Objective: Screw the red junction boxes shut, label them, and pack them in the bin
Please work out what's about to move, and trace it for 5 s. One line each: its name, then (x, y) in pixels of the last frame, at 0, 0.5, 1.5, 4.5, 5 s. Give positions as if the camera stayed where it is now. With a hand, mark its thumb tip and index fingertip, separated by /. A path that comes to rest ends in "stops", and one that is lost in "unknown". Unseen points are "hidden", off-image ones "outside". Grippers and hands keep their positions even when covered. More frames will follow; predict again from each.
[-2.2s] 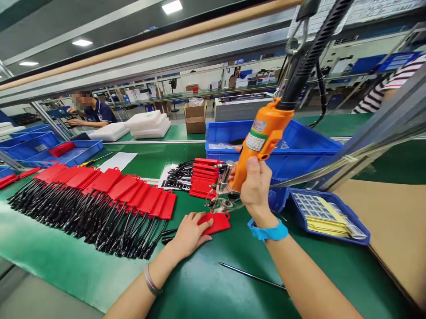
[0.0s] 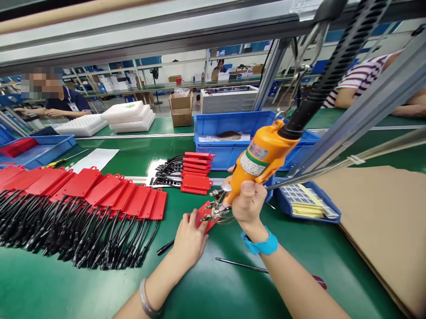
orange electric screwdriver: (258, 161) (263, 108) (301, 112) (273, 108) (273, 108)
red junction box with cables: (206, 216) (221, 221) (219, 221) (226, 220) (226, 220)
red junction box with cables: (198, 155) (198, 155) (198, 155) (194, 151) (162, 147)
red junction box with cables: (197, 160) (197, 160) (197, 160) (193, 155) (161, 153)
red junction box with cables: (196, 166) (196, 166) (196, 166) (193, 159) (159, 159)
red junction box with cables: (196, 171) (196, 171) (196, 171) (192, 162) (156, 163)
left hand: (204, 234)/(207, 220) (210, 233)/(216, 217) (213, 235)/(213, 219) (184, 162)/(188, 153) (144, 166)/(144, 155)
right hand: (244, 178)/(229, 174) (254, 132)/(229, 130) (310, 125)/(255, 122) unknown

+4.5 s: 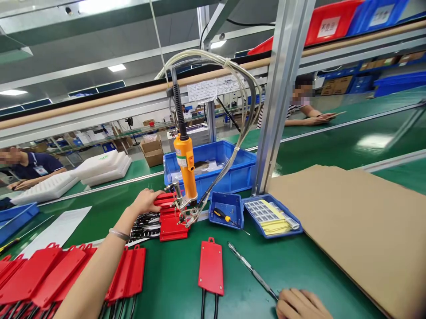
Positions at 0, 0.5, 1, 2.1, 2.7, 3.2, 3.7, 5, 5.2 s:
red junction box with cables: (211, 266) (211, 266) (211, 266) (211, 284) (212, 294) stops
red junction box with cables: (165, 195) (125, 207) (164, 290) (182, 312) outside outside (153, 316) stops
red junction box with cables: (165, 198) (124, 213) (170, 292) (189, 316) outside (186, 315) stops
red junction box with cables: (166, 202) (124, 220) (176, 299) (197, 307) (233, 288) (228, 288) (234, 282) (240, 288) (240, 288)
red junction box with cables: (166, 206) (121, 224) (179, 304) (194, 293) (230, 275) (224, 274) (231, 271) (197, 289) (245, 273)
slim silver utility knife: (252, 269) (252, 269) hidden (274, 252) stops
left hand: (159, 207)/(163, 196) (109, 230)/(110, 216) outside/(159, 293) outside/(175, 273) outside/(163, 278) outside/(161, 285) outside/(190, 301) (175, 299)/(183, 289) (161, 241)/(162, 220)

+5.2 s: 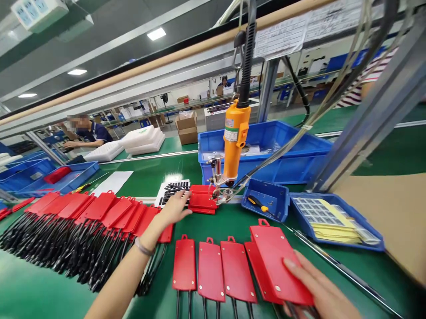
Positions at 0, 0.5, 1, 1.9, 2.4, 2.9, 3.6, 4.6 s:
red junction box with cables: (237, 270) (237, 270) (241, 275) (243, 268) (241, 267) (241, 268) (210, 269) (221, 275)
red junction box with cables: (184, 263) (184, 263) (184, 263) (184, 263) (184, 263) (184, 263) (168, 264) (171, 262)
red junction box with cables: (210, 270) (210, 270) (208, 265) (205, 261) (205, 262) (208, 262) (190, 262) (194, 262)
red junction box with cables: (260, 273) (260, 273) (260, 273) (260, 273) (270, 273) (270, 270) (239, 263) (240, 267)
red junction box with cables: (280, 263) (301, 277) (306, 286) (299, 276) (296, 272) (285, 273) (269, 274) (273, 279)
red junction box with cables: (202, 191) (186, 208) (342, 296) (317, 278) (322, 290) stops
left hand: (189, 211)/(191, 194) (174, 214)/(173, 198) outside/(243, 264) (248, 309)/(240, 246) (244, 310)/(237, 250) (243, 314)/(229, 247) (202, 287)/(194, 240) (199, 313)/(195, 277)
right hand: (279, 256)/(269, 256) (324, 285)/(311, 268) (348, 294)/(342, 313) (328, 286)/(331, 308) (251, 293)/(241, 247) (244, 300)/(233, 249) (206, 304)/(199, 240) outside/(231, 282)

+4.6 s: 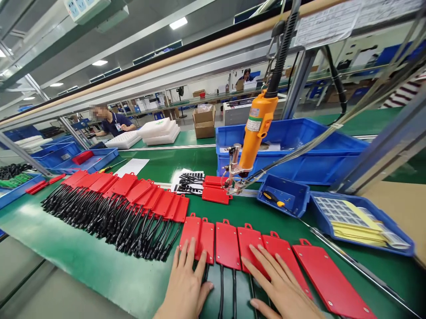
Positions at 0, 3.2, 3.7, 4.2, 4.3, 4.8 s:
red junction box with cables: (206, 241) (218, 244) (218, 244) (218, 241) (216, 242) (211, 243)
red junction box with cables: (252, 250) (270, 256) stops
red junction box with cables: (285, 263) (301, 270) (301, 270) (302, 271) (295, 267) (288, 263)
red junction box with cables: (329, 281) (329, 281) (329, 281) (337, 270) (331, 264) (320, 255)
left hand: (210, 282)/(207, 253) (196, 265)/(205, 234) (188, 245)/(190, 232) (225, 276)/(226, 226) (228, 276)/(228, 226) (228, 281)/(224, 228)

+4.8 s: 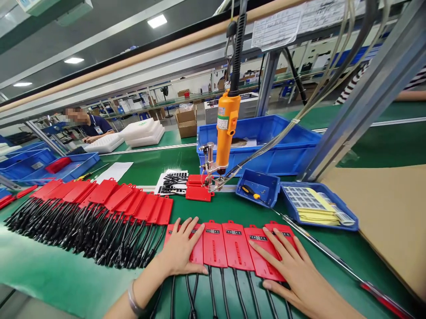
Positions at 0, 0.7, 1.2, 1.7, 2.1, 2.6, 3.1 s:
red junction box with cables: (173, 239) (172, 241) (175, 248) (178, 241) stops
red junction box with cables: (262, 253) (263, 252) (257, 238) (252, 224) hidden hidden hidden
red junction box with cables: (284, 243) (289, 245) (266, 219) (266, 219) hidden hidden hidden
white sheet of black labels: hidden hidden hidden (163, 180) (165, 181) (165, 180) (148, 171)
left hand: (210, 278)/(206, 226) (210, 268)/(206, 229) (192, 221)/(189, 218) (168, 174)/(166, 172) (166, 178)/(163, 178) (163, 173)/(161, 173) (144, 165)/(144, 169)
right hand: (262, 278)/(252, 244) (265, 265)/(257, 235) unknown

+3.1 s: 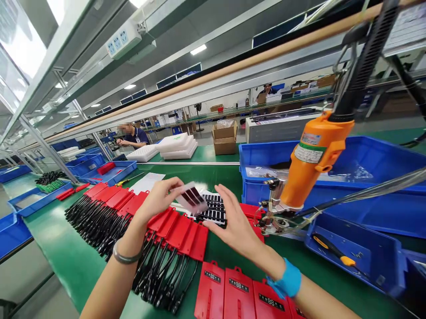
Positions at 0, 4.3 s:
white sheet of black labels: (191, 198) outside
left hand: (185, 187)/(184, 191) (240, 294)/(254, 292)
right hand: (207, 220)/(212, 192) outside

